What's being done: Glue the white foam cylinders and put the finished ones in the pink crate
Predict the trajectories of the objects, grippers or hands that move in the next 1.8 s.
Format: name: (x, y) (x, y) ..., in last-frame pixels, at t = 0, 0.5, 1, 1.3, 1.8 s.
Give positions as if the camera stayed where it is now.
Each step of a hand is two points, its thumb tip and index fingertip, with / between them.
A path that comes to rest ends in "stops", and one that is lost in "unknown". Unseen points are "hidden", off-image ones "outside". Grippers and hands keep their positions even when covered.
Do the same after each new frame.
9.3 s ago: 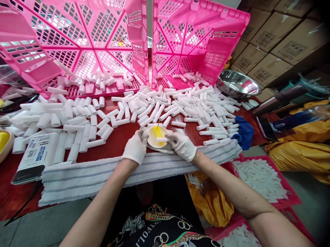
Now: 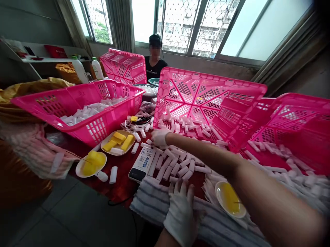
left hand: (202, 211)/(194, 185) (199, 204)/(193, 185) (203, 207)/(194, 182) (207, 210)/(198, 186) (247, 219)/(227, 181)

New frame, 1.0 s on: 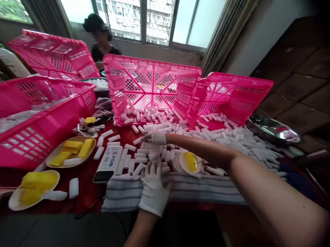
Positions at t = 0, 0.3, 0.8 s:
left hand: (170, 179)/(160, 162) (172, 180)/(163, 164) (200, 172)/(186, 151)
right hand: (147, 136)/(146, 137) (199, 122)/(197, 121) (201, 153)/(200, 157)

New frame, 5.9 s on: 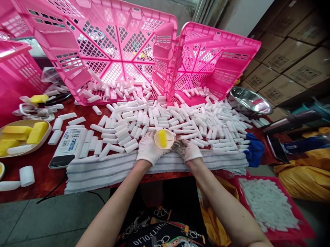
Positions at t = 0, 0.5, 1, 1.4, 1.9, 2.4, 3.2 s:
left hand: (171, 149)/(156, 130) (171, 148)/(157, 131) (170, 149)/(156, 131) (170, 150)/(156, 131) (170, 151)/(158, 130) (138, 151)/(133, 142) (142, 150)/(138, 140)
right hand: (181, 138)/(180, 139) (184, 140)/(181, 142) (179, 132)/(178, 135) (167, 122)/(168, 126) (186, 144)/(192, 146) (178, 133)/(175, 134) (173, 141)/(173, 135)

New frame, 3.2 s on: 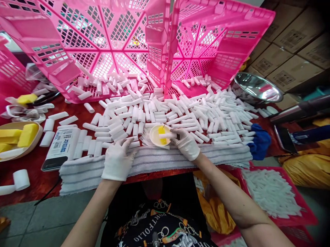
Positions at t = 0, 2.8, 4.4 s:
white foam cylinder: (167, 136) hidden (173, 145)
wide white foam cylinder: (134, 145) (135, 141) (141, 142)
left hand: (137, 148)/(133, 138) (142, 140)/(137, 136) (149, 144)/(145, 137)

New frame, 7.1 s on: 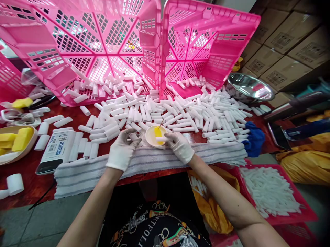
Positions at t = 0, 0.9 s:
white foam cylinder: (162, 139) (169, 147)
wide white foam cylinder: (134, 137) (157, 151)
left hand: (141, 138)/(135, 131) (153, 148)/(156, 148)
right hand: (165, 141)/(164, 138) (174, 137)/(175, 145)

